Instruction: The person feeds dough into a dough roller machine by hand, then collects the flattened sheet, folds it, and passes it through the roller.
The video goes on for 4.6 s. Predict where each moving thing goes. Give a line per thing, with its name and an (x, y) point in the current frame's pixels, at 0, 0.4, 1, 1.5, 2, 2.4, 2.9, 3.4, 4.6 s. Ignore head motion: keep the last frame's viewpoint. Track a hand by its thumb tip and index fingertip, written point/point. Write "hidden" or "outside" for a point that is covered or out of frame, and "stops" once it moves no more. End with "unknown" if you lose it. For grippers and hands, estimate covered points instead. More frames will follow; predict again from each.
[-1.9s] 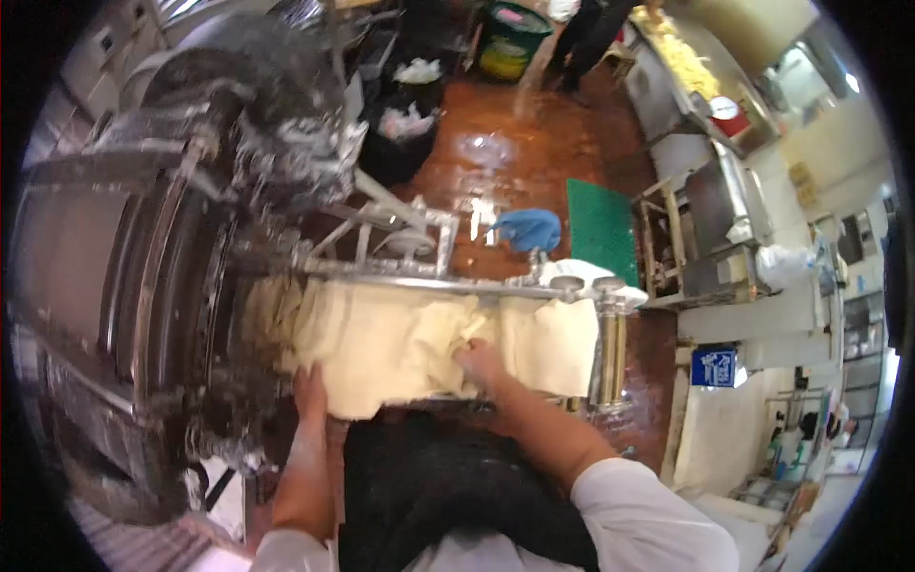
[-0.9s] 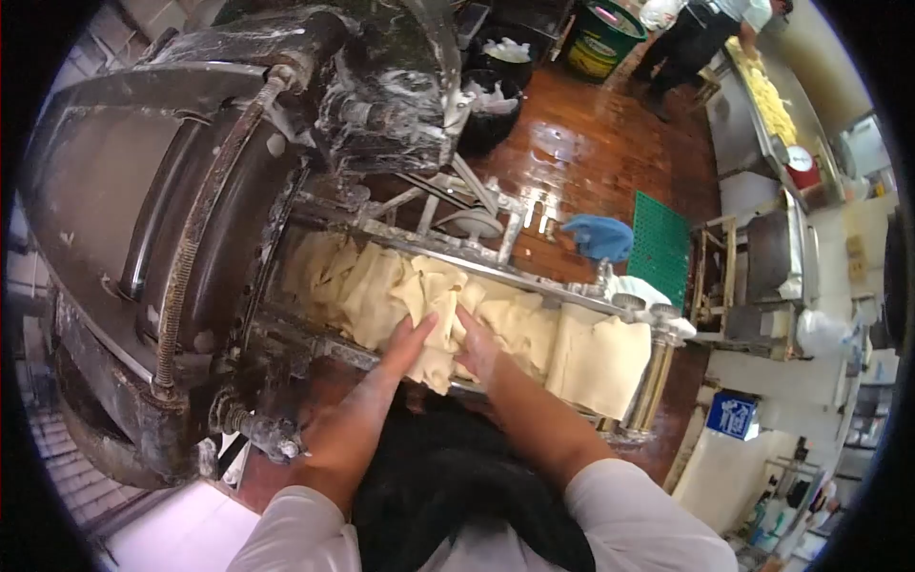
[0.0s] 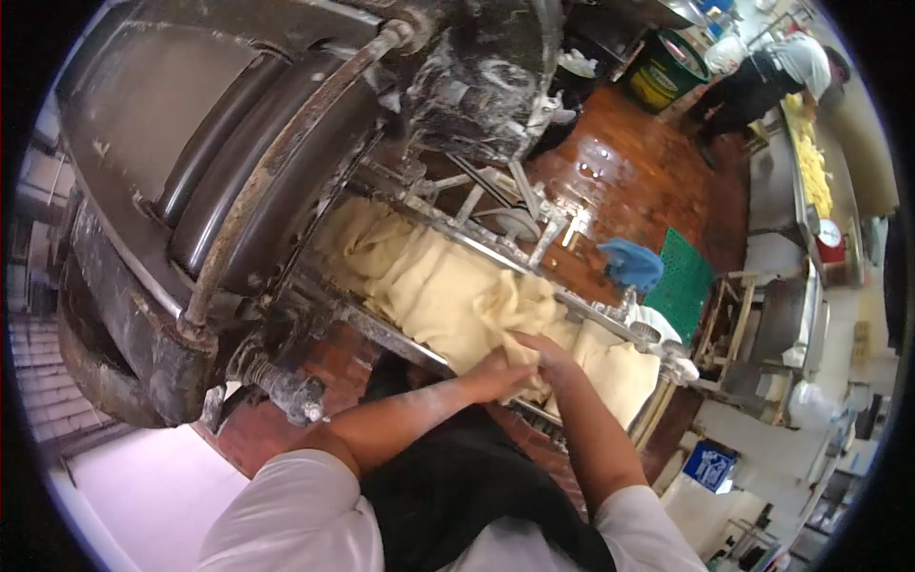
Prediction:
pale yellow dough sheet: (486, 315) (493, 323) (497, 324) (526, 335) (514, 342) (501, 325) (537, 333) (530, 336) (522, 342)
left hand: (538, 368)/(538, 355) (384, 315)/(411, 327) (393, 302)/(427, 285) (428, 285)/(439, 287) (428, 288)/(441, 285) (414, 285)/(451, 288) (434, 276)/(457, 289) (425, 267)/(438, 270) (483, 333)/(472, 319)
right hand: (516, 337)/(506, 339) (518, 325)/(502, 329) (541, 325)/(509, 327) (574, 371)/(565, 361) (584, 366)/(593, 361) (423, 297)/(456, 286) (444, 311)/(451, 304) (453, 310)/(457, 306) (574, 374)/(590, 368)

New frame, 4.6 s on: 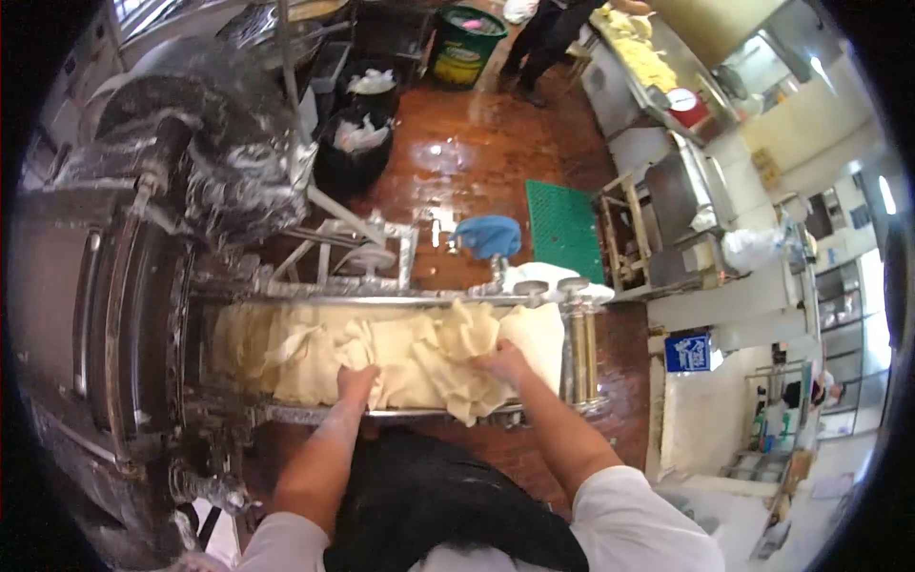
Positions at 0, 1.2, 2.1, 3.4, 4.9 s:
pale yellow dough sheet: (415, 360) (299, 399) (65, 271) (68, 298) (216, 342)
left hand: (376, 371)/(364, 363) (161, 438)/(172, 335) unknown
right hand: (475, 362)/(492, 348) (555, 366)/(469, 281) (72, 197)/(103, 172) (174, 308)/(162, 328) (278, 338)/(273, 341)

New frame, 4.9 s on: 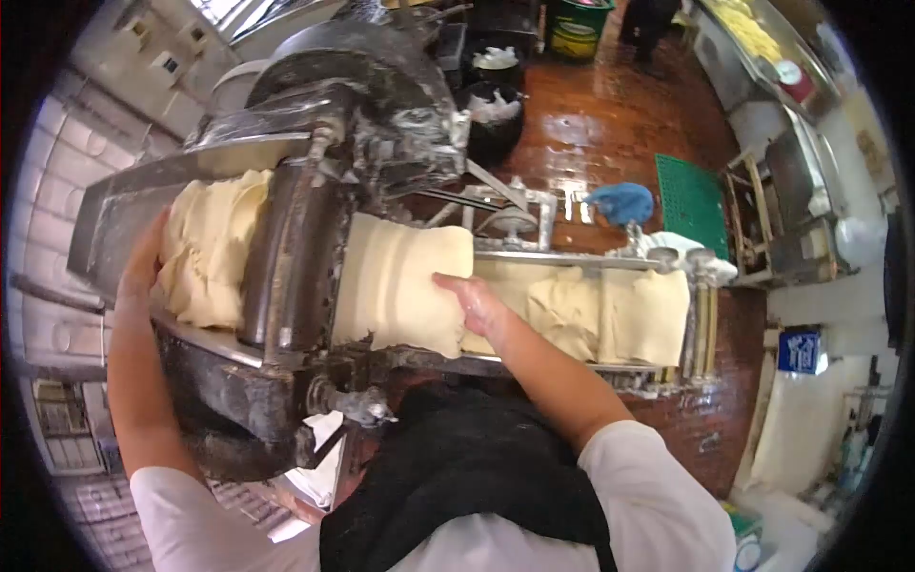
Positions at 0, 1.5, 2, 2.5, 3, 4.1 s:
pale yellow dough sheet: (375, 279) (544, 284) (568, 281) (551, 301) (528, 304) (495, 305)
left hand: (165, 206)/(185, 216) (475, 458)/(484, 452) (381, 290)/(391, 281) (405, 272)/(415, 268) (475, 244)/(479, 249) (460, 252)/(457, 257)
right hand: (435, 277)/(427, 282) (765, 249)/(733, 205) (836, 293)/(828, 247) (784, 270)/(770, 248) (704, 277)/(690, 257) (544, 324)/(549, 321)

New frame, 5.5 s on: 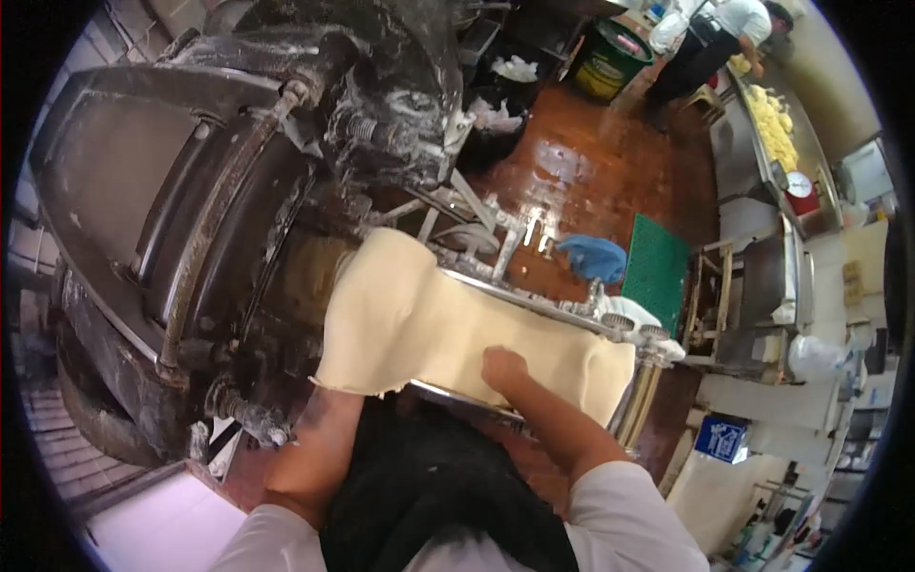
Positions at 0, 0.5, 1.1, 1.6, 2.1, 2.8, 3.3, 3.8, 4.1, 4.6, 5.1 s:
pale yellow dough sheet: (450, 332) (453, 335) (459, 343) (479, 341) (188, 324) (172, 219) (178, 234) (241, 258) (297, 257) (237, 208) hidden
left hand: (394, 304)/(394, 300) (426, 278)/(424, 272) (438, 283)/(428, 281) (517, 321)/(507, 312) unknown
right hand: (489, 363)/(490, 363) (506, 327)/(507, 333) (580, 281)/(584, 278) (574, 372)/(589, 369) (718, 398)/(690, 336) (593, 382)/(575, 311) (638, 410)/(626, 325) (665, 353)/(651, 287) (670, 272)/(658, 238) (566, 350)/(576, 347) (606, 386)/(614, 389)

